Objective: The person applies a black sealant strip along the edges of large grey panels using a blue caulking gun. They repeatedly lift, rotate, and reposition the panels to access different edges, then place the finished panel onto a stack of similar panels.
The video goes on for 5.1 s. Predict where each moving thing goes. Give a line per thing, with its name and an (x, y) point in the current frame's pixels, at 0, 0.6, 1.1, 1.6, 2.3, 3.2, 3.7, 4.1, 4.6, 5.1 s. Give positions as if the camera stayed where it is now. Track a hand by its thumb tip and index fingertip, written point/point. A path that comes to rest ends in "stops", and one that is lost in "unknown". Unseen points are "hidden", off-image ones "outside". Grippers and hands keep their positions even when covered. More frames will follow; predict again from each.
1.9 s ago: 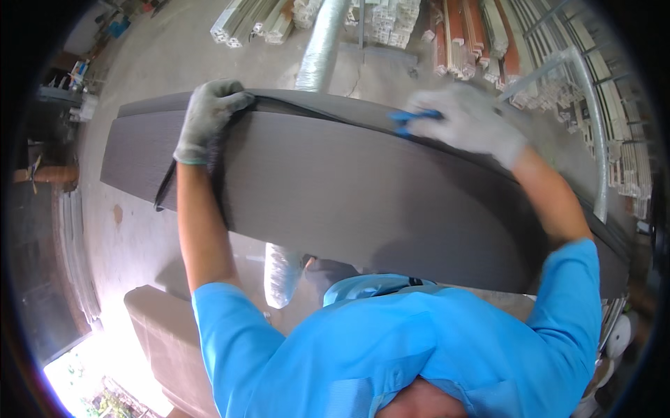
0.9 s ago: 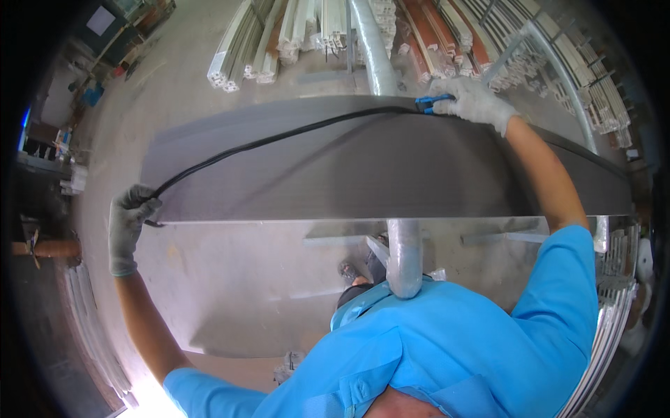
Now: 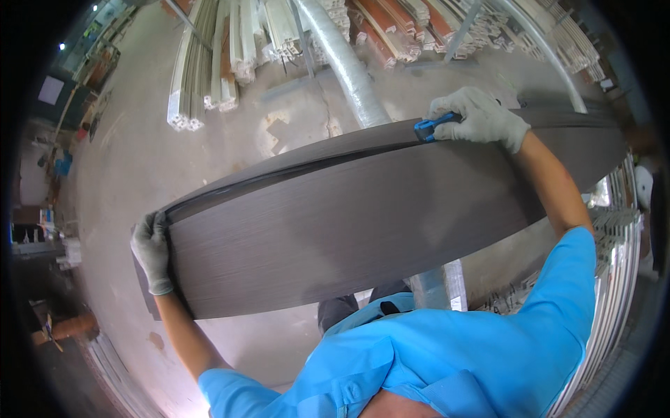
blue hand tool: (435, 124) (330, 150) (246, 174) (265, 163) (256, 179) (209, 206) (233, 199) (176, 223) (151, 232) (153, 229)
black rubber sealant strip: (283, 171) (243, 194) (201, 199) (170, 226) (202, 219) (169, 242) (181, 234) (163, 238) (149, 249) (151, 246)
left hand: (160, 213)/(159, 215) (163, 212)/(163, 219) (157, 210)/(165, 220) (112, 263)/(114, 260) (132, 246)/(135, 246) (133, 259)/(138, 256) (140, 250)/(146, 258) (140, 245)/(146, 254) (140, 255)/(142, 254) (144, 255)/(145, 249)
right hand: (436, 136)/(436, 123) (334, 161)/(343, 145) (247, 187)/(255, 168) (267, 175)/(274, 157) (256, 191)/(258, 171) (213, 214)/(211, 196) (236, 209)/(230, 189) (181, 229)/(175, 215) (151, 238)/(152, 224) (155, 237)/(152, 223)

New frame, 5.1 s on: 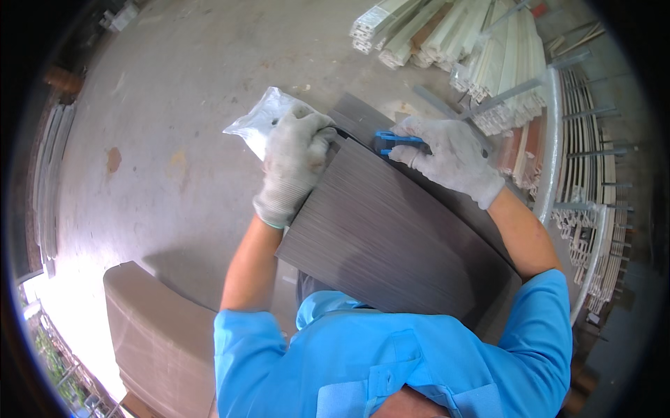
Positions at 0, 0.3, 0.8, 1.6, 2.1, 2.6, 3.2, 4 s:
blue hand tool: (396, 141) (373, 126) (414, 119) (417, 206) (241, 201) (270, 194) (306, 189) (264, 310)
black rubber sealant strip: (342, 134) (343, 132) (345, 125) (317, 134) (317, 134) (321, 145) (298, 137) (275, 115)
left hand: (327, 132)/(332, 126) (328, 126)/(329, 128) (332, 127)/(333, 127) (360, 254)/(388, 207) (228, 168)/(250, 165) (281, 138)/(294, 153) (273, 128)/(264, 146) (272, 124)/(267, 130)
right hand: (394, 153)/(395, 132) (368, 136)/(377, 121) (408, 133)/(413, 112) (415, 209)/(465, 122) (242, 240)/(259, 204) (245, 216)/(266, 209) (286, 197)/(302, 203) (254, 310)/(252, 314)

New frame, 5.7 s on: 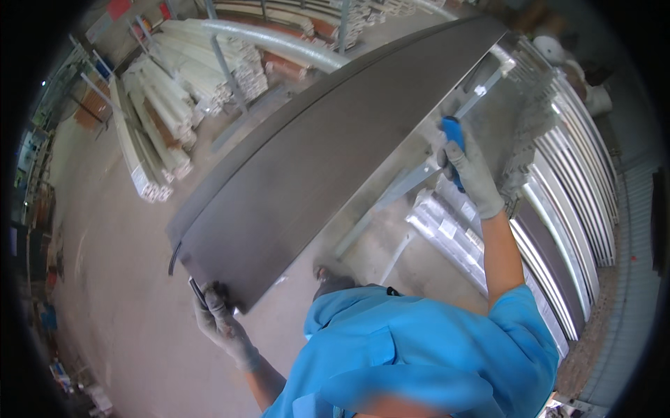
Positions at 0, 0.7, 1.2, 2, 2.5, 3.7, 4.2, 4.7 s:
grey wood-grain panel: (351, 146) (396, 120) (403, 129) (356, 134) stops
blue hand tool: (454, 146) (381, 46) (371, 62) (275, 125) (196, 204) hidden hidden (551, 17)
black rubber sealant strip: (198, 293) (192, 314) (192, 341) (217, 314) (234, 290) (313, 4) (427, 42) outside
left hand: (207, 294)/(214, 284) (198, 310)/(192, 314) (199, 328)/(197, 329) (214, 291)/(219, 293) (229, 287)/(217, 283) (322, 62)/(279, 28) (349, 78)/(339, 77) outside
right hand: (450, 143)/(442, 137) (385, 50)/(381, 46) (376, 66)/(367, 62) (280, 132)/(274, 124) (201, 212)/(199, 199) unknown

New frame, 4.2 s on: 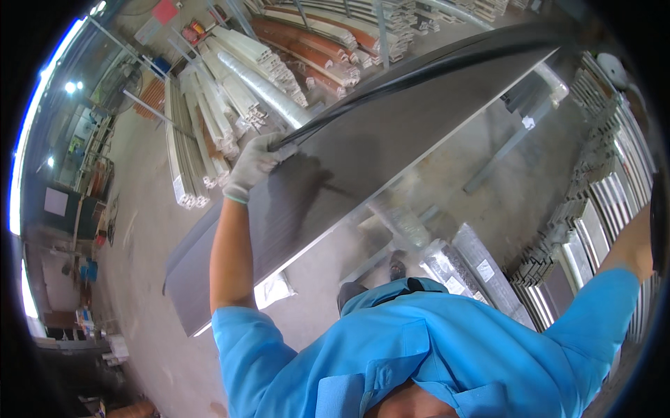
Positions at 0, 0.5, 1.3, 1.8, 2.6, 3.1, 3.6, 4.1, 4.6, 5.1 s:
grey wood-grain panel: (361, 146) (361, 146) (361, 146) (361, 146) (361, 146) (361, 146) (447, 99) (455, 89) (458, 96) (462, 98)
blue hand tool: hidden hidden (531, 277) (541, 283) (515, 126) (507, 106) (510, 106) (522, 101) stops
black rubber sealant strip: (408, 80) outside (413, 193) (413, 193) (413, 193) (413, 193) hidden hidden hidden hidden
left hand: (291, 153)/(289, 148) (256, 1)/(263, 9) (302, 101)/(299, 106) (304, 105)/(293, 113) (306, 124)/(295, 135) (309, 129)/(293, 141) (323, 119)/(308, 136) (374, 88)/(356, 107) (374, 89)/(362, 106) (365, 82)/(351, 109)

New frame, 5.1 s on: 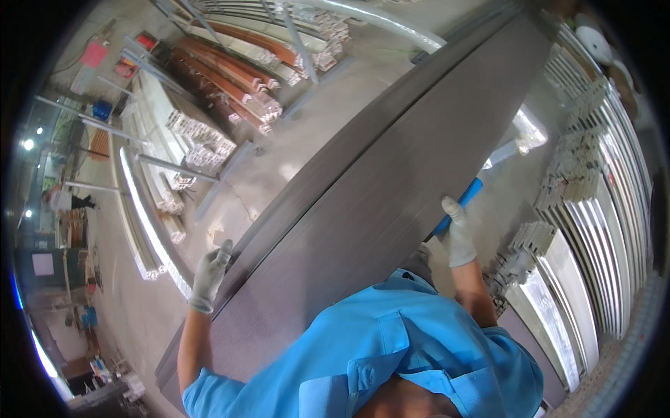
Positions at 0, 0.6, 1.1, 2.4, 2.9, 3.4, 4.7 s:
grey wood-grain panel: (351, 225) (419, 209) (587, 277) (600, 354) (583, 359) (570, 355) (538, 348)
blue hand tool: (456, 208) (464, 205) (556, 234) (570, 340) (553, 365) (542, 374) (518, 373)
left hand: (225, 243)/(228, 258) (254, 260)/(248, 269) (385, 287)/(356, 284) (588, 237)/(572, 230) (583, 278)/(577, 261) (570, 298)/(566, 286) (538, 311)/(530, 303)
right hand: (446, 198)/(437, 184) (462, 186)/(449, 179) (567, 220)/(552, 206) (583, 338)/(573, 325) (563, 362)/(558, 354) (551, 371)/(547, 366) (524, 369)/(520, 368)

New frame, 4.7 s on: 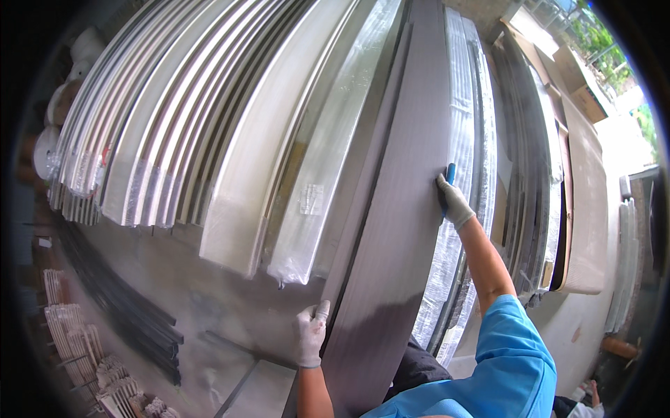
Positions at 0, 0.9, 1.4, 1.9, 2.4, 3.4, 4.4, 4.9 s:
grey wood-grain panel: (396, 219) (406, 224) (385, 280) (364, 317) (387, 292) (420, 237) (416, 186) hidden
blue hand tool: (448, 186) (445, 193) (451, 265) (425, 301) (437, 270) (453, 224) (360, 262) (300, 283)
left hand: (327, 301)/(324, 315) (348, 282)/(348, 294) (287, 389)/(287, 397) outside outside/(316, 411) (358, 326)/(372, 321) (377, 290)/(386, 285) outside
right hand: (437, 172)/(437, 184) (434, 190)/(440, 198) (437, 260)/(442, 260) (411, 300)/(414, 304) (425, 265)/(428, 270) (438, 216)/(444, 222) (445, 194)/(451, 190) (289, 289)/(300, 284)

